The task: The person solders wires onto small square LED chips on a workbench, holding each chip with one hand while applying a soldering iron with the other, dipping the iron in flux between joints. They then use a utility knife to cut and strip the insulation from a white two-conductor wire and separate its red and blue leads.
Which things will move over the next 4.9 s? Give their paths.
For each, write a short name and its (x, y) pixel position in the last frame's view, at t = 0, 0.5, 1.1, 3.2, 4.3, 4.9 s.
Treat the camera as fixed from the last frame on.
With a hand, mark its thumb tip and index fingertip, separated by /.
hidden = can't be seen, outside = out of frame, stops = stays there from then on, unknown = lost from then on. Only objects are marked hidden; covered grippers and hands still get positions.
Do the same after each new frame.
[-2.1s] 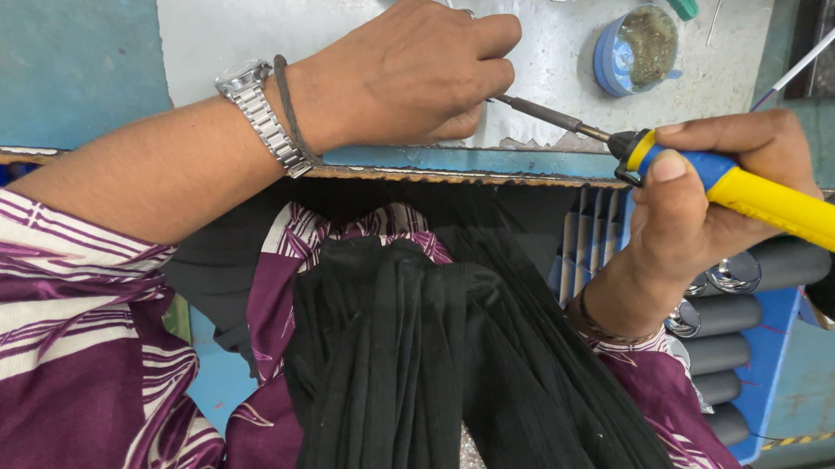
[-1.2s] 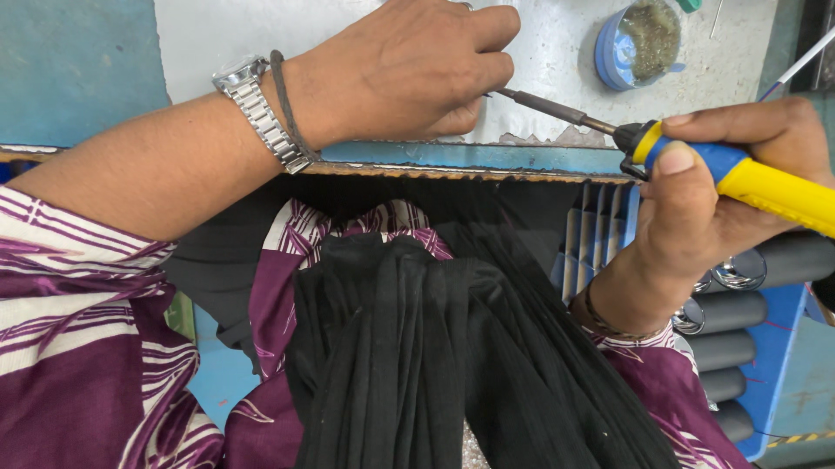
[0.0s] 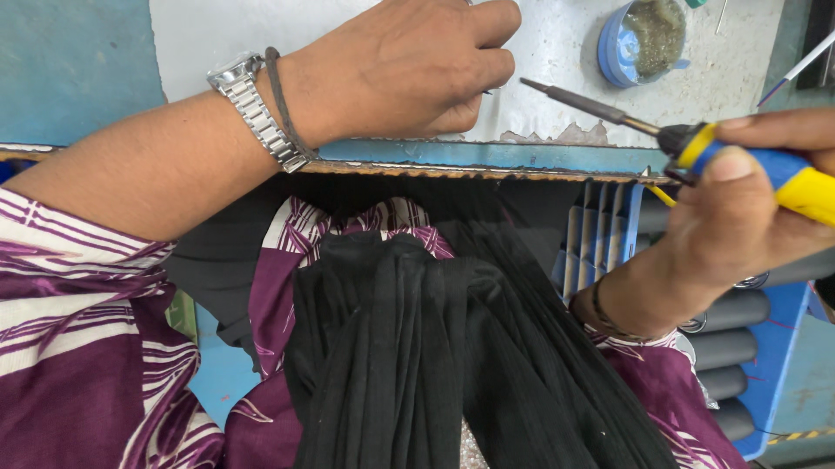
yellow and blue soldering iron: (744, 163) (787, 150) (611, 64) (580, 82) (721, 160) (735, 60)
right hand: (773, 158)/(766, 134) (793, 180)/(822, 127) (560, 80)/(597, 49) (506, 89)/(540, 59) (591, 144)/(723, 123) (586, 90)/(738, 47)

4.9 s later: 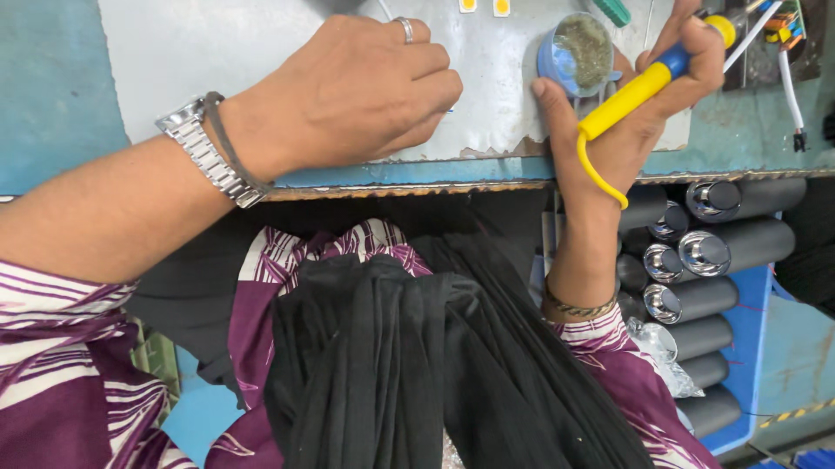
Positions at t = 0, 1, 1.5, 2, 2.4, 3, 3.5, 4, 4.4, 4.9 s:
yellow and blue soldering iron: (673, 63) (599, 117) (597, 117) (686, 104) (736, 90) (744, 139) (781, 286) (683, 215) (656, 196) (640, 198)
small blue flux cup: (575, 56) (491, 115) (489, 118) (573, 95) (630, 72) (612, 75) stops
right hand: (543, 99)/(674, 51) (475, 157)/(583, 115) (476, 160)/(584, 115) (547, 137)/(683, 104) (591, 115)/(725, 84) (644, 131)/(741, 105) (781, 271)/(757, 210) (686, 214)/(697, 189) (634, 190)/(653, 164) (610, 188)/(632, 159)

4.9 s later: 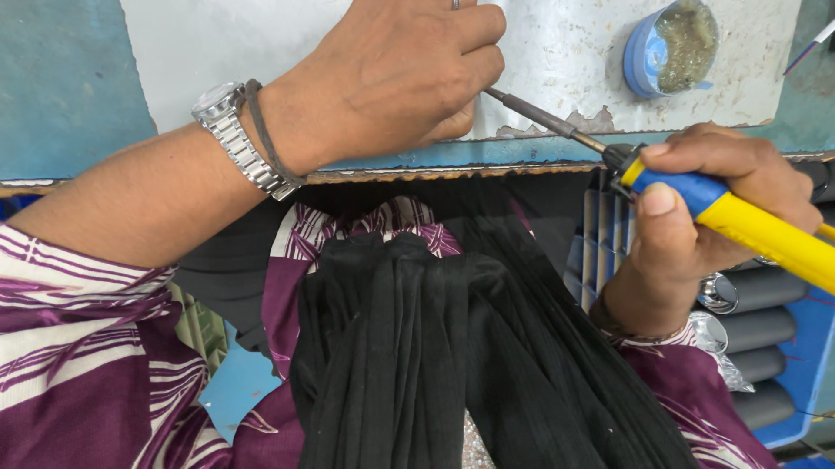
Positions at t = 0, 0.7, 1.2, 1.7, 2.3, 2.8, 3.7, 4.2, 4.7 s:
yellow and blue soldering iron: (685, 190) (707, 191) (688, 182) (708, 185) (693, 178) (686, 147) outside outside outside
black finned lamp housing with white lead: hidden hidden hidden hidden hidden hidden outside outside (545, 81)
left hand: (455, 94)/(450, 75) (459, 94)/(447, 73) (461, 98)/(452, 76) (454, 94)/(446, 78) (456, 93)/(442, 79) (458, 95)/(447, 77) (437, 102)/(425, 88) outside unknown
right hand: (651, 179)/(679, 147) (662, 174)/(678, 146) (650, 172)/(666, 146) (657, 171)/(669, 151) (656, 167)/(661, 156) (646, 167)/(649, 162) outside outside outside

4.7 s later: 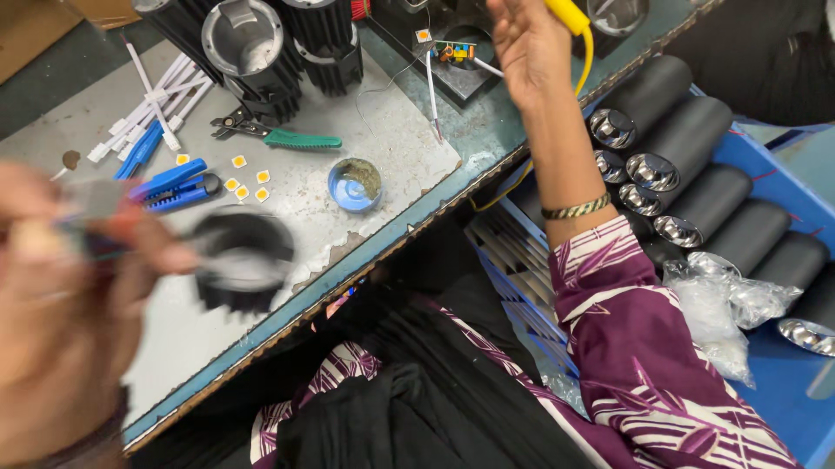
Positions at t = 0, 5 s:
left hand: (75, 247)/(96, 232) (212, 287)/(208, 269)

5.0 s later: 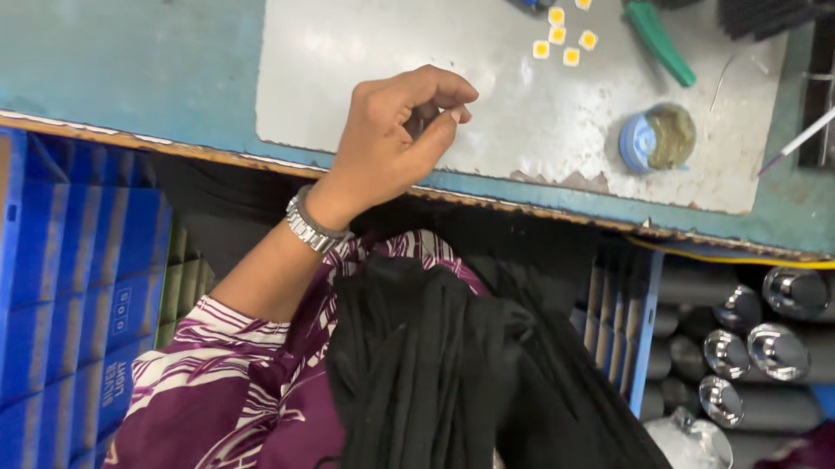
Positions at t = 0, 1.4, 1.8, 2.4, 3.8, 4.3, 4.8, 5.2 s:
white two-conductor wire: hidden hidden outside (294, 47) (349, 215) (356, 227) (413, 244) (423, 246)
blue utility knife: hidden outside outside hidden (342, 142) stops
blue-handled wire cutters: hidden outside hidden hidden hidden hidden (504, 268) (495, 267)

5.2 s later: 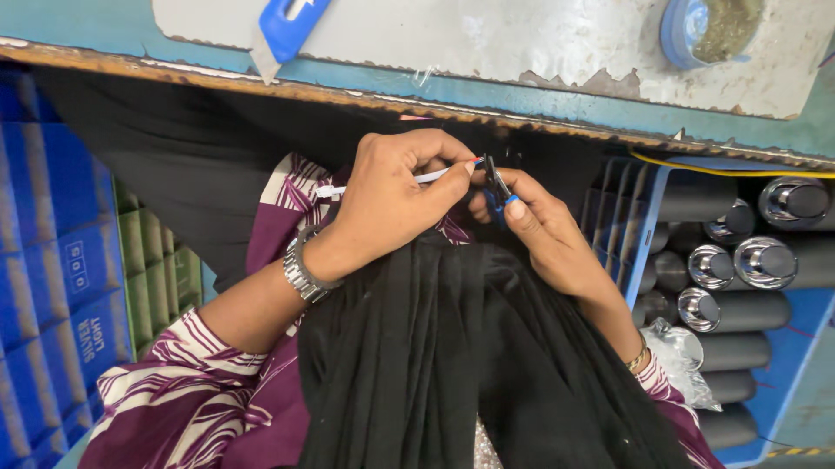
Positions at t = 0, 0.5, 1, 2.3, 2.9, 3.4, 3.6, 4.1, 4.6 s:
right hand: (507, 203)/(476, 180) (507, 204)/(478, 182) (505, 205)/(479, 182) (500, 207)/(478, 184) (499, 203)/(474, 191) (501, 207)/(474, 190) (500, 206)/(473, 193) stops

